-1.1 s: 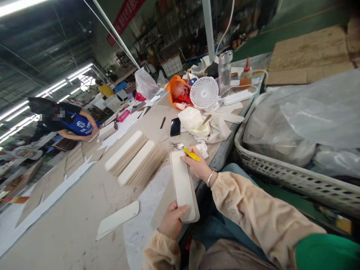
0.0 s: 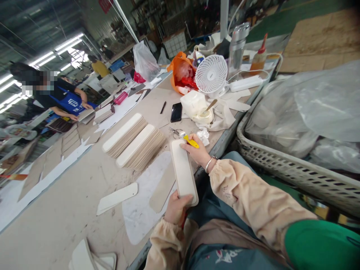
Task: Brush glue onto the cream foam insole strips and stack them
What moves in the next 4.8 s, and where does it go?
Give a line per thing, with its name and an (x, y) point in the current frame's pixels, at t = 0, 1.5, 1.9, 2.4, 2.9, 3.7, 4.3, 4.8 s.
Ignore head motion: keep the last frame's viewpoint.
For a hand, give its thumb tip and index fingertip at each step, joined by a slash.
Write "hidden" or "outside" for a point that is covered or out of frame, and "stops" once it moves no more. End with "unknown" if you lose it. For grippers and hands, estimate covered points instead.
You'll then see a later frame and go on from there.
yellow-handled glue brush: (191, 142) (188, 143) (188, 145) (171, 190) (178, 159) (187, 153) (180, 161) (148, 123)
layered cream insole with tan backing: (184, 173) (181, 176) (180, 177) (180, 179) (180, 185) (168, 190) (147, 201) (124, 151)
left hand: (193, 195)/(191, 188) (186, 200)/(185, 192) (183, 201)/(182, 194) (179, 203)/(173, 197) (178, 205)/(174, 199) (152, 208)/(154, 203) (120, 227)/(127, 211) (105, 165)/(104, 162)
right hand: (183, 146)/(190, 141) (181, 147)/(187, 144) (181, 148)/(186, 145) (173, 204)/(172, 194) (175, 168)/(176, 162) (181, 164)/(186, 155) (169, 167)/(178, 159) (141, 127)/(147, 124)

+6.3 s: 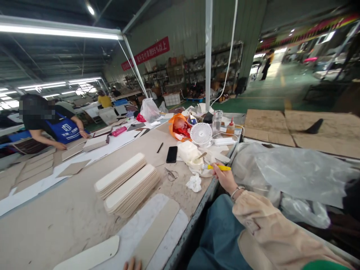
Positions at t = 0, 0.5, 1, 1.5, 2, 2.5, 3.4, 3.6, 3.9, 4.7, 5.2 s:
yellow-handled glue brush: (218, 167) (204, 157) (210, 160) (172, 211) (146, 242) (177, 199) (154, 247) (166, 224) (182, 201) (188, 195) (193, 186)
cream foam insole strip: (89, 255) (89, 255) (89, 255) (89, 255) (89, 255) (89, 255) (89, 255) (89, 255) (89, 255) (89, 255) (85, 263)
right hand: (214, 166)/(211, 168) (198, 156)/(202, 163) (208, 154)/(207, 159) (168, 210)/(168, 213) (142, 240)/(146, 245) (172, 199)/(176, 203) (149, 243)/(153, 248) (160, 225)/(164, 229) (177, 200)/(181, 204) (182, 195)/(184, 197) (190, 184)/(189, 185)

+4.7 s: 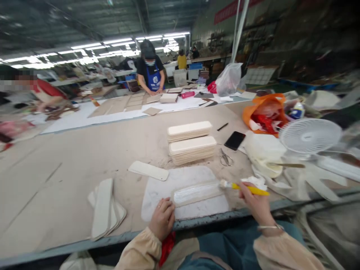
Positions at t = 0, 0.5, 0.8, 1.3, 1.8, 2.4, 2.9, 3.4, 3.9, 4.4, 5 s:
yellow-handled glue brush: (245, 188) (257, 185) (254, 185) (256, 190) (253, 192) (237, 199) (234, 193) (223, 183) (223, 182) (226, 181) (200, 199)
cream foam insole strip: (149, 171) (148, 170) (146, 169) (144, 172) (139, 172) (198, 199) (199, 200) (194, 192) stops
left hand: (171, 212)/(176, 208) (168, 180)/(163, 173) (163, 176)/(162, 179) (147, 175)/(146, 179) (130, 175)/(133, 176) (171, 197)/(165, 187) (175, 206)/(172, 204) (174, 197)/(172, 204) (174, 198)/(172, 205) (174, 196)/(169, 193) (174, 198)/(175, 192)
right hand: (238, 184)/(237, 187) (254, 181)/(251, 181) (252, 180)/(247, 180) (249, 183)/(247, 183) (246, 188)/(245, 186) (235, 203)/(234, 198) (223, 194)/(231, 195) (214, 184)/(219, 183) (215, 184)/(218, 183) (217, 184)/(221, 181) (194, 210)/(197, 202)

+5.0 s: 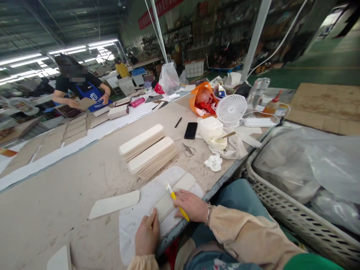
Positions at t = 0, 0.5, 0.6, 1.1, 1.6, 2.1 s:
yellow-handled glue brush: (178, 203) (195, 178) (194, 177) (195, 174) (201, 159) (204, 157)
tan insole backing strip: (172, 199) (172, 199) (172, 199) (169, 204) (173, 193) (185, 198)
cream foam insole strip: (172, 197) (172, 196) (173, 196) (170, 201) (173, 190) (185, 195)
left hand: (155, 217)/(155, 209) (155, 217)/(156, 210) (155, 216)/(156, 210) (153, 217)/(148, 207) (160, 203)/(171, 200) (180, 218)/(182, 215)
right hand: (176, 218)/(176, 208) (190, 183)/(191, 181) (190, 182)/(191, 180) (187, 182)/(193, 176) (191, 166)/(200, 159) (195, 160)/(202, 157)

